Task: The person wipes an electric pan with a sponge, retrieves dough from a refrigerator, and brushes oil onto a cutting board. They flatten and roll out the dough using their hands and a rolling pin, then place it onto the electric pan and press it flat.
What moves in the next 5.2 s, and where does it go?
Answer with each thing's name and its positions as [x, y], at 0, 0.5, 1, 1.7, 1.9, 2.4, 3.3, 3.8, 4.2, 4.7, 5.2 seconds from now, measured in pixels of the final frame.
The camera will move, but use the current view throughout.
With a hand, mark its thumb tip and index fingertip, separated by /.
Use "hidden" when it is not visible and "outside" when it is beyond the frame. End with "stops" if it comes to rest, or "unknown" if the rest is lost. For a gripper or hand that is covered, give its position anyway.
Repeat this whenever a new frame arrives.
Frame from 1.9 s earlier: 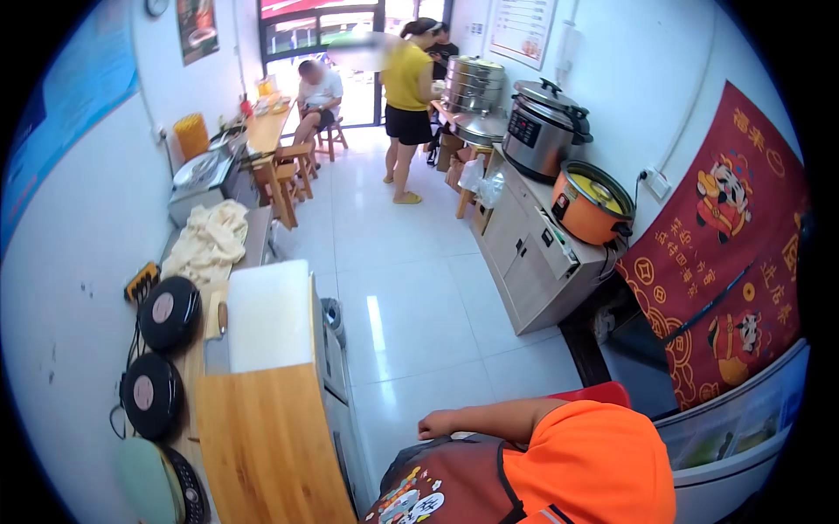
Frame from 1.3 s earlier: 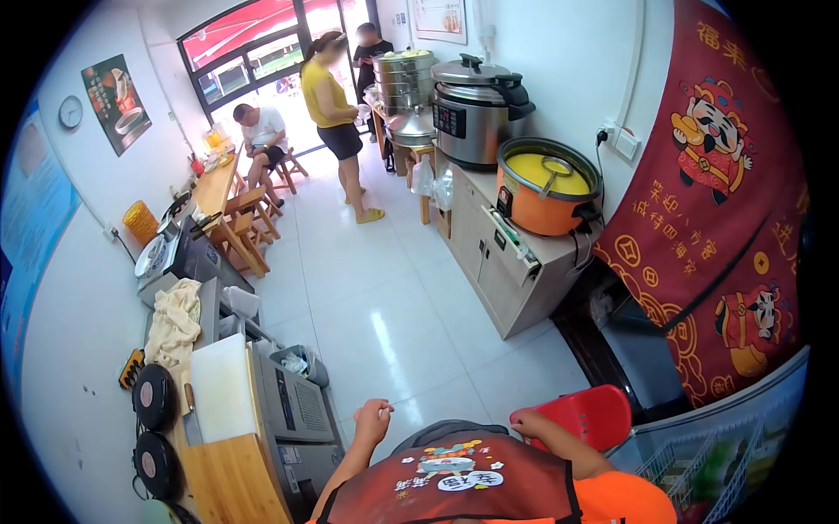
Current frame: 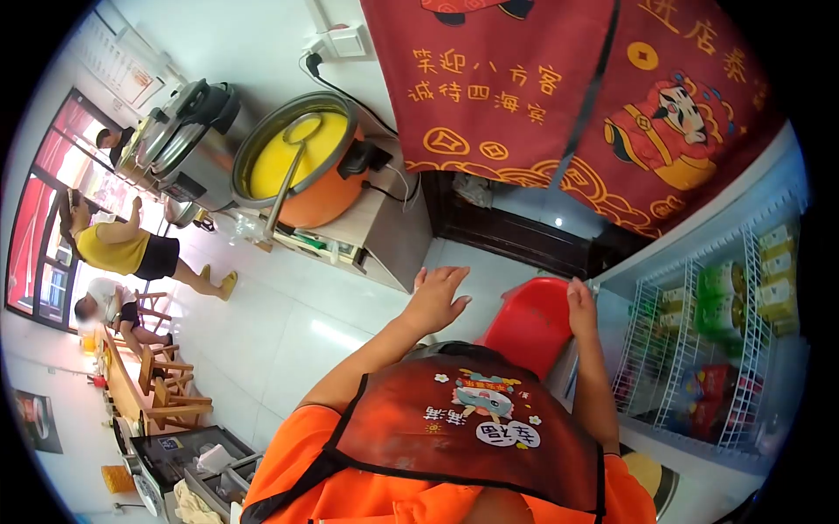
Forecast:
red printed curtain panel: [485, 79] [485, 79] outside [505, 21] [513, 24] outside stops
red printed curtain panel: [675, 118] [668, 107] [696, 85] [654, 72] [645, 61] [653, 47] [666, 24] stops
glass refrigerator door: hidden hidden outside outside outside outside outside outside outside [516, 17] [544, 42]
left hand: [465, 299]/[465, 267] [518, 161]/[523, 135] [527, 3]/[523, 3] outside outside outside [586, 63]/[578, 64] [592, 59]/[588, 66] [589, 63]/[584, 70] [593, 68]/[584, 69] [597, 70]/[587, 71]
right hand: [569, 288]/[573, 278] [609, 137]/[612, 135] [667, 84]/[668, 84] unknown

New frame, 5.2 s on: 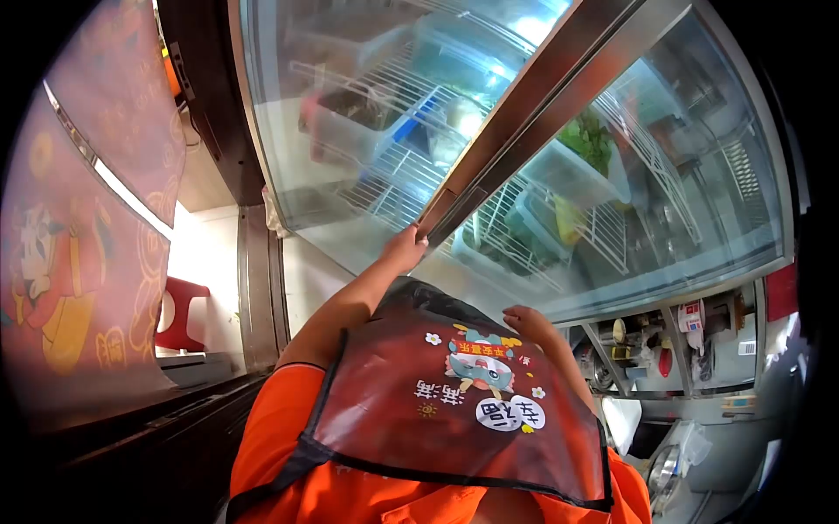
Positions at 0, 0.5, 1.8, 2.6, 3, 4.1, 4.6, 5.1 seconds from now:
glass refrigerator door: [367, 118] [357, 133] [259, 119] stops
rectangular metal tray: hidden hidden [446, 139] [449, 153] [442, 147] [430, 143] [407, 157] [407, 160]
clear plastic lid: hidden hidden [446, 137] [449, 151] [442, 146] [430, 142] [408, 155] [407, 158]
herb-speckled dough ball: hidden hidden hidden [454, 151] [454, 151] [438, 134] [419, 147] [416, 149]
left hand: [425, 241]/[416, 229] [394, 276]/[382, 267] [325, 271]/[327, 273] [455, 171]/[454, 180] [468, 187]/[469, 198] [419, 165]/[420, 171] [389, 185]/[387, 191] [393, 186]/[390, 194]
right hand: [504, 319]/[504, 311] [486, 305]/[484, 297] [413, 271]/[410, 271] [421, 294]/[419, 293] [425, 299]/[424, 296] [404, 271]/[403, 266] [411, 207]/[401, 216] [414, 205]/[407, 211]

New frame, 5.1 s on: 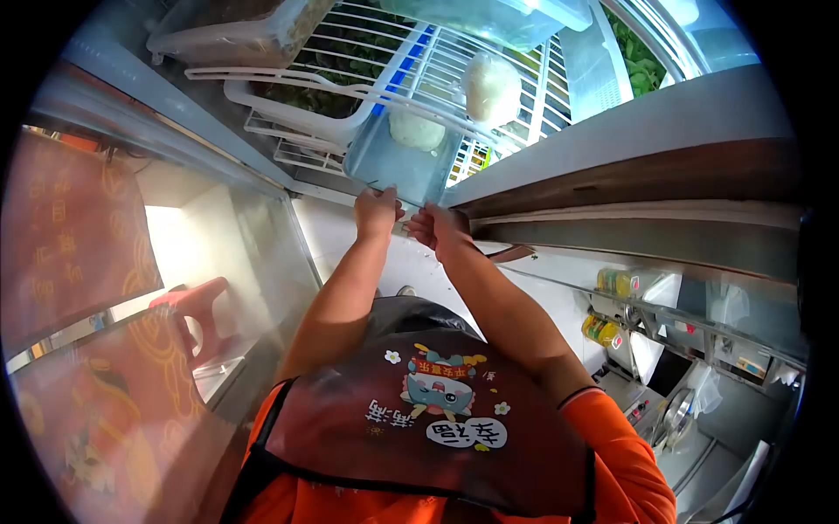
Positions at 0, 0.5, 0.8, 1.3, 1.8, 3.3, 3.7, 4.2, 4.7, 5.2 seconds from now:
herb-speckled dough ball: [417, 126] [411, 126] [408, 128] [415, 132] [424, 132] [419, 139] [435, 134] [438, 130] [424, 127] [417, 129]
left hand: [393, 186]/[392, 195] [375, 185]/[381, 190] [382, 189]/[384, 185] [401, 183]/[390, 165] [407, 179]/[390, 164] [389, 190]/[345, 166] [371, 166]/[358, 147] [382, 156]/[370, 146] [408, 176]/[366, 161] [387, 187]/[356, 168]
right hand: [426, 200]/[419, 211] [398, 208]/[400, 197] [403, 203]/[404, 190] [406, 190]/[414, 179] [412, 189]/[416, 176] [402, 205]/[403, 197] [405, 195]/[405, 188] [414, 188]/[413, 181] [415, 193]/[417, 186] [414, 190]/[414, 180]

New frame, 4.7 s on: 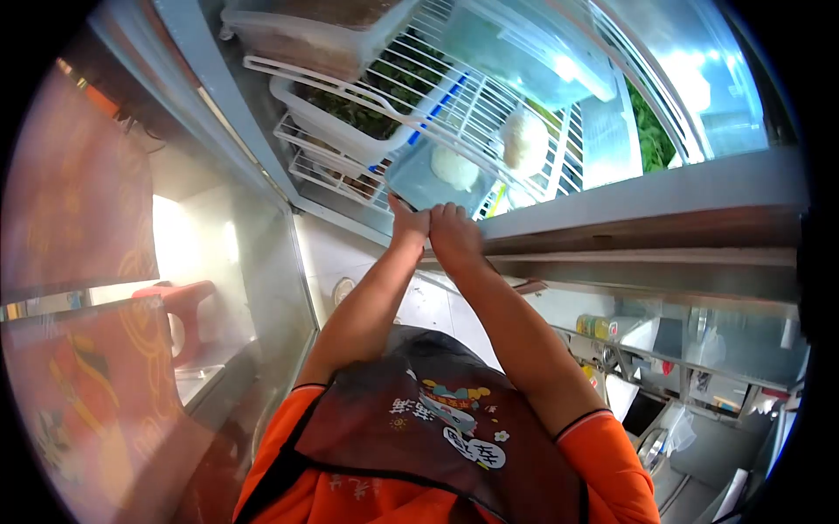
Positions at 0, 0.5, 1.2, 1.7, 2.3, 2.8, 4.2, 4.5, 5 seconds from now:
rectangular metal tray: [443, 177] [432, 183] [422, 197] [395, 238] [358, 280] [379, 207] [396, 300] [392, 308] [398, 304]
clear plastic lid: [443, 174] [431, 180] [450, 150] [463, 149] [588, 244] [531, 312] hidden hidden hidden
herb-speckled dough ball: [455, 165] [448, 166] [438, 181] [411, 215] [367, 229] [404, 159] [391, 246] [385, 256] [392, 261]
left hand: [430, 209]/[390, 188] [410, 216]/[379, 193] [407, 231]/[407, 228] [377, 287]/[378, 277] [342, 358]/[334, 333] [349, 289]/[346, 262] [374, 240]/[334, 218] [386, 237]/[366, 231] [388, 236]/[374, 230]
right hand: [437, 225]/[440, 219] [439, 223]/[441, 213] [468, 183]/[477, 165] [463, 192]/[468, 172] [553, 333]/[542, 283] [598, 373]/[585, 355] [454, 297]/[457, 295] stops

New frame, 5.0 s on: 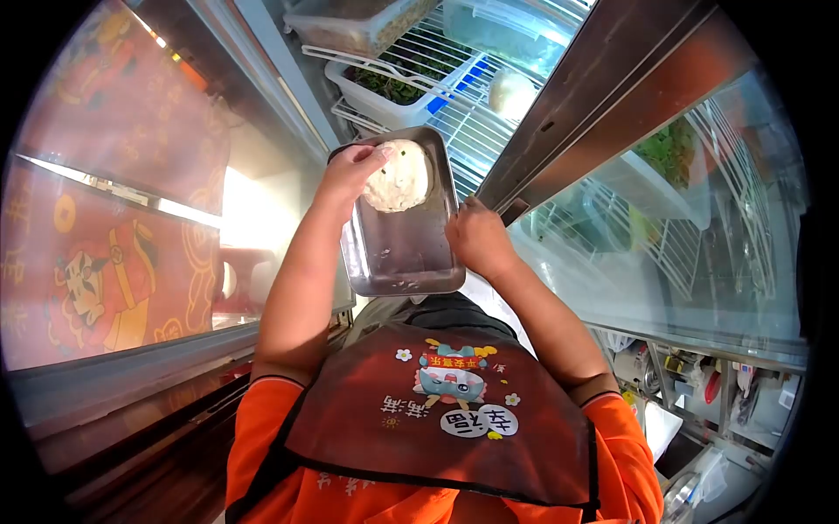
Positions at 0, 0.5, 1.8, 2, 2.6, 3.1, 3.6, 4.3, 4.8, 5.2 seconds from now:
glass refrigerator door: [170, 223] [170, 223] [170, 223] [170, 223] [170, 223] [170, 223] [170, 223] [170, 223] [170, 223] [148, 298]
rectangular metal tray: [399, 214] [402, 217] [410, 191] [412, 182] [444, 164] [479, 129] stops
clear plastic lid: hidden hidden hidden hidden hidden [437, 197] [431, 136] [484, 123] [471, 127] [471, 127]
herb-speckled dough ball: [396, 176] [400, 178] [352, 160] [306, 182] [392, 189] [422, 151] [331, 185] [352, 256] [327, 317] [294, 353]
left hand: [390, 149]/[385, 154] [407, 155]/[398, 148] [326, 162]/[347, 138] [279, 184]/[301, 155] [378, 182]/[394, 173] [410, 141]/[423, 137] [311, 184]/[324, 167] [340, 258]/[348, 243] [318, 328]/[323, 299] [283, 427]/[273, 393]
right hand: [452, 221]/[460, 229] [453, 222]/[465, 229] [461, 188]/[468, 201] [462, 192]/[465, 207] [467, 187]/[458, 199] [470, 232]/[468, 212] [429, 203]/[426, 193] [464, 143]/[469, 129] [411, 187]/[414, 180] [236, 463]/[203, 452]

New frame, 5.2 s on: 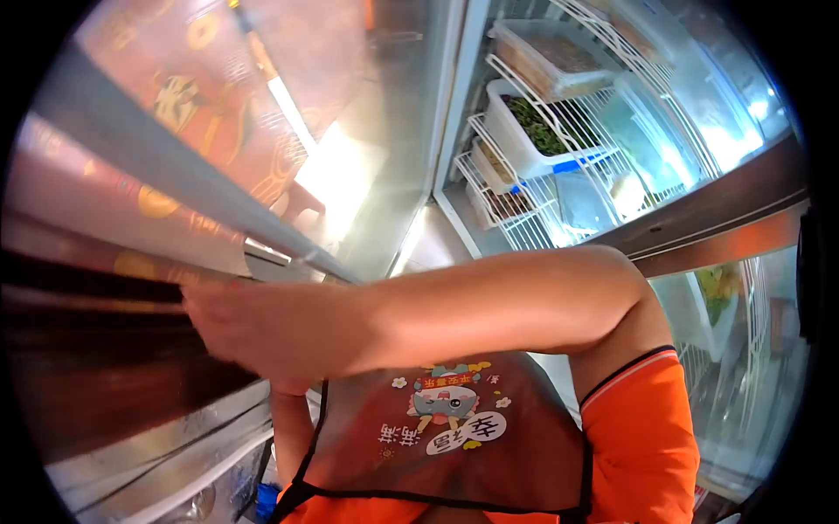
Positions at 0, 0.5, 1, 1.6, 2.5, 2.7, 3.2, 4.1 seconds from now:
red printed curtain panel: [315, 65] [315, 65] [315, 65] [315, 65] outside outside outside hidden
red printed curtain panel: [184, 118] [184, 118] [184, 118] [184, 118] [124, 196] [156, 173] hidden hidden
glass refrigerator door: [275, 144] [468, 141] [579, 119] [501, 54] hidden hidden hidden hidden
herb-speckled dough ball: [359, 287] [295, 305] [328, 212] [303, 130] [198, 97] [170, 107] [164, 69] [126, 106]
left hand: [299, 351]/[304, 316] [278, 318]/[282, 281] [309, 214]/[323, 183] [297, 131]/[308, 122] [189, 100]/[192, 97] [161, 109]/[162, 110] [157, 71]/[158, 74] [125, 103]/[125, 106]
right hand: [266, 351]/[232, 320] [399, 302]/[395, 280] [586, 275]/[588, 229] [444, 131]/[435, 110] outside outside [181, 56]/[181, 72] [189, 84]/[192, 87]

